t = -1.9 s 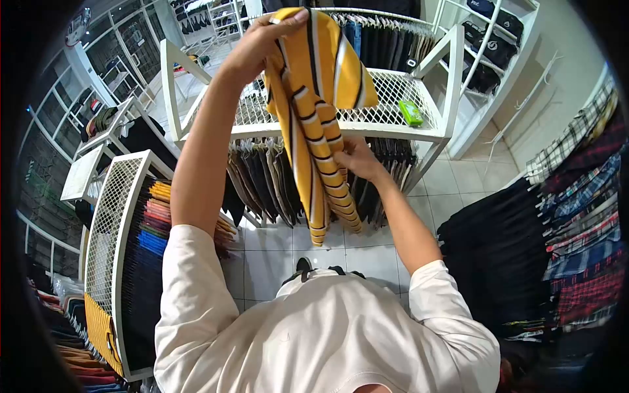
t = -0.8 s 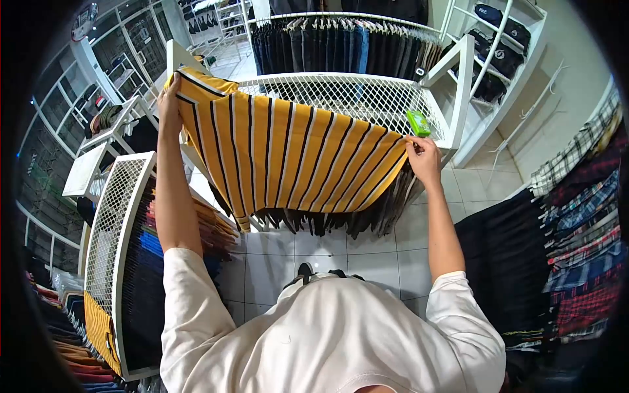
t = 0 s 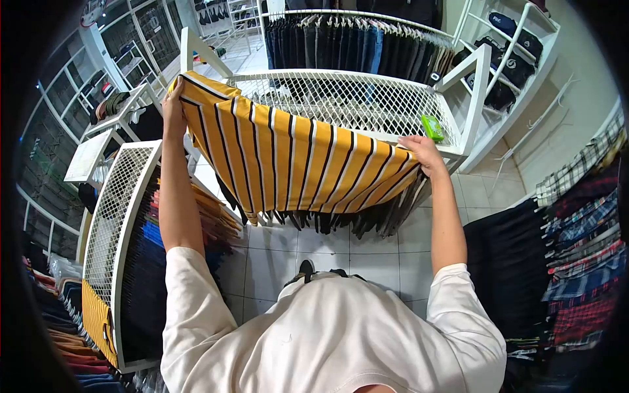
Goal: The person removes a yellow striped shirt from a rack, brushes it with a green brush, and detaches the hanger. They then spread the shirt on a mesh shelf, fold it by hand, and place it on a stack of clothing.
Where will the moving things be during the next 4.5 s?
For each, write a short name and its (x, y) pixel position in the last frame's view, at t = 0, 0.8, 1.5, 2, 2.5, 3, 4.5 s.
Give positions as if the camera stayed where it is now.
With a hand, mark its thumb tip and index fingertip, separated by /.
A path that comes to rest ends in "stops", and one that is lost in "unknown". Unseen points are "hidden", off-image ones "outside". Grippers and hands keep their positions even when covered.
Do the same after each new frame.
yellow T-shirt with black and white stripes: (290, 160) (320, 157) (305, 65) (321, 111) (318, 109) (318, 122) (312, 107)
left hand: (181, 79)/(187, 79) (187, 80)/(193, 81) (199, 8)/(191, 12) (263, 44)/(265, 49) (225, 72)/(233, 70) (244, 88)/(248, 79) (226, 140)/(223, 143)
right hand: (399, 139)/(399, 140) (453, 134)/(455, 126) (460, 49)/(462, 51) (406, 71)/(409, 74) (423, 86)/(422, 88) (411, 99)/(413, 97) (358, 151)/(364, 138)

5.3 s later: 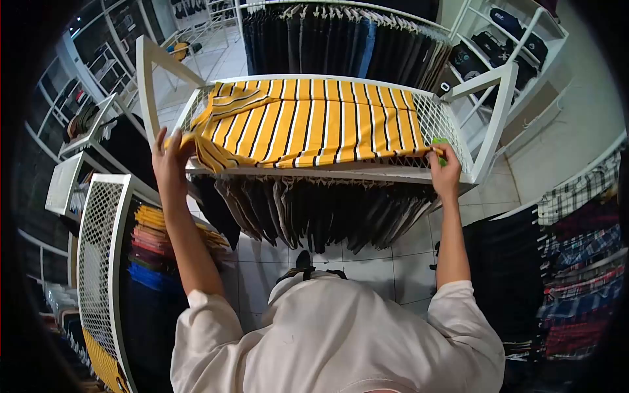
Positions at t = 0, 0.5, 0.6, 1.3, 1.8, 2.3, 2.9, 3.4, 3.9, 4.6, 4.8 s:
yellow T-shirt with black and white stripes: (310, 126) (312, 107) (304, 108) (306, 113) (322, 112) (319, 103) (265, 99) (240, 118) (241, 119) (230, 37) (262, 64)
left hand: (176, 133)/(168, 127) (231, 59)/(219, 60) (233, 72)/(223, 73) (263, 132)/(262, 117) (415, 152)/(414, 142) (399, 109)/(392, 109) (215, 106)/(216, 109) (184, 130)/(180, 132) (192, 126)/(184, 130) (187, 43)/(180, 28) (208, 104)/(207, 87)
right hand: (432, 152)/(433, 146) (418, 114)/(424, 107) (410, 117)/(422, 108) (395, 127)/(405, 120) (408, 92)/(408, 87) (396, 71)/(394, 70) (270, 42)/(271, 44) (218, 73)/(223, 72) (220, 85)/(226, 82) outside (334, 54)/(328, 42)

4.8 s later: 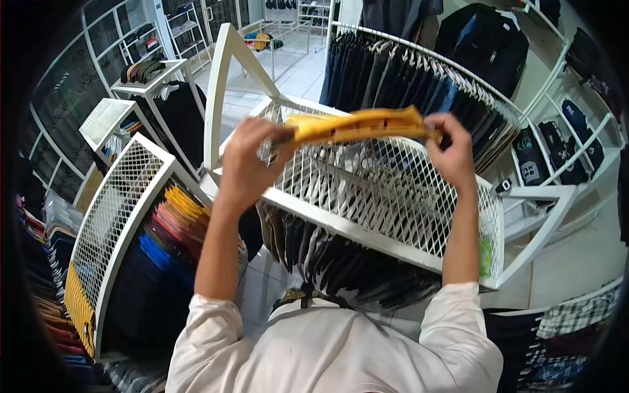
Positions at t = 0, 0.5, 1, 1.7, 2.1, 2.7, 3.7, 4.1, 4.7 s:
yellow T-shirt with black and white stripes: (356, 126) (346, 194) (341, 213) (310, 250) (206, 298) (81, 316) (82, 310) stops
left hand: (285, 147)/(290, 130) (287, 227)/(300, 221) (294, 246)/(299, 239) (274, 254)/(280, 248) (173, 303)/(173, 278) (69, 326)/(66, 314) (82, 335)/(87, 338) (81, 339)/(86, 339) (106, 341)/(98, 339)
right hand: (428, 138)/(427, 123) (399, 251)/(399, 244) (392, 260)/(387, 256) (359, 255)/(348, 244) (231, 291)/(225, 266) (73, 299)/(68, 287) (82, 297)/(84, 282) (82, 299)/(80, 285) (108, 324)/(95, 313)

